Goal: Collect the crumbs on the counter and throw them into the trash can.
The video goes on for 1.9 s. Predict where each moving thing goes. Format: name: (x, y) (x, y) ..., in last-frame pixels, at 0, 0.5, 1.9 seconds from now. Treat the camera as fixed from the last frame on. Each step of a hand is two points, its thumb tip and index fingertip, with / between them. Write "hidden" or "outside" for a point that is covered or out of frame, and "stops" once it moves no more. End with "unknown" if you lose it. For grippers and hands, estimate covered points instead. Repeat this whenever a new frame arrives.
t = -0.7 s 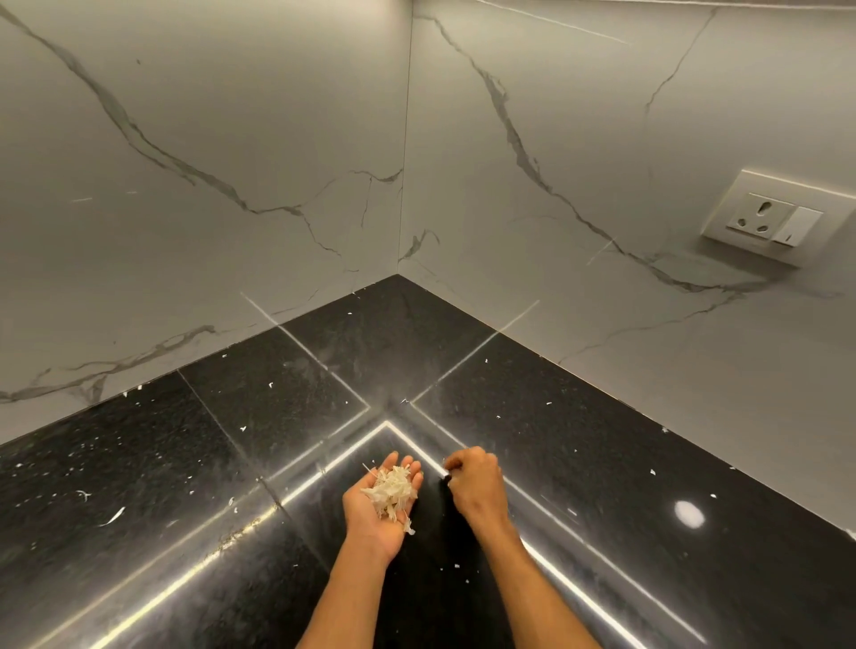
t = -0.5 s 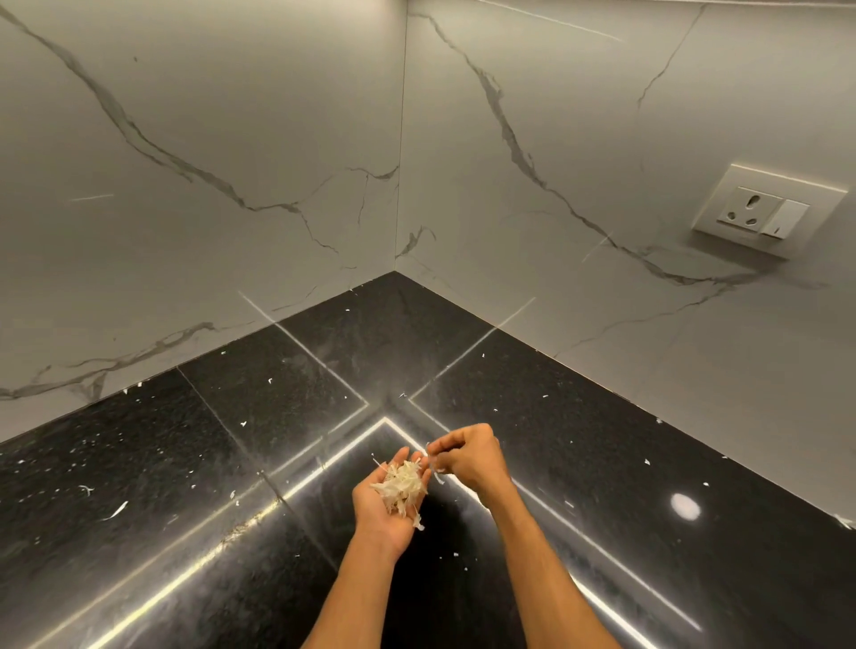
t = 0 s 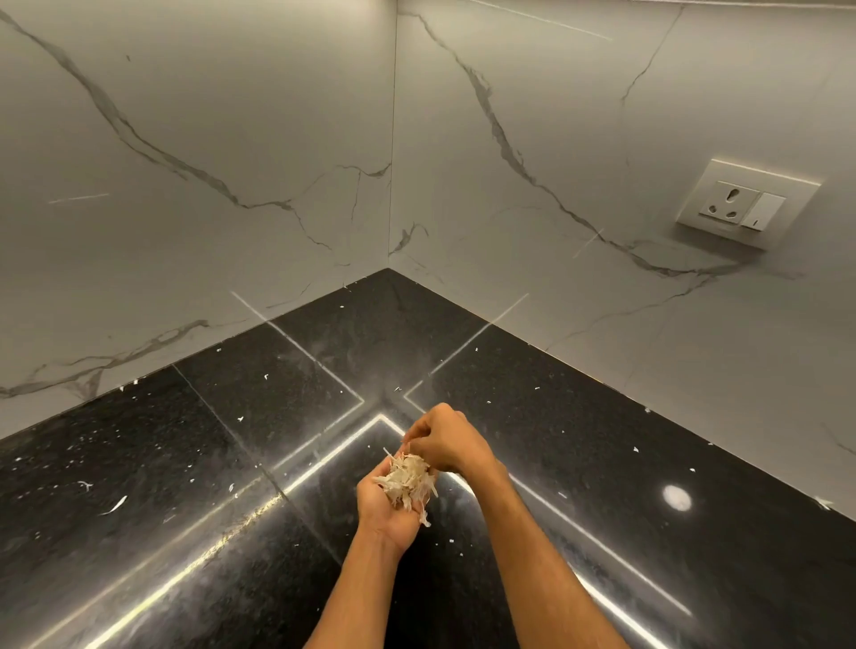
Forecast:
bunch of white garlic peel scraps: (408, 482) (399, 475) (401, 504)
left hand: (397, 463)/(420, 445) (386, 459)/(408, 441) (391, 486)/(406, 469)
right hand: (417, 450)/(405, 451) (465, 455)/(455, 448) (429, 501)/(419, 482)

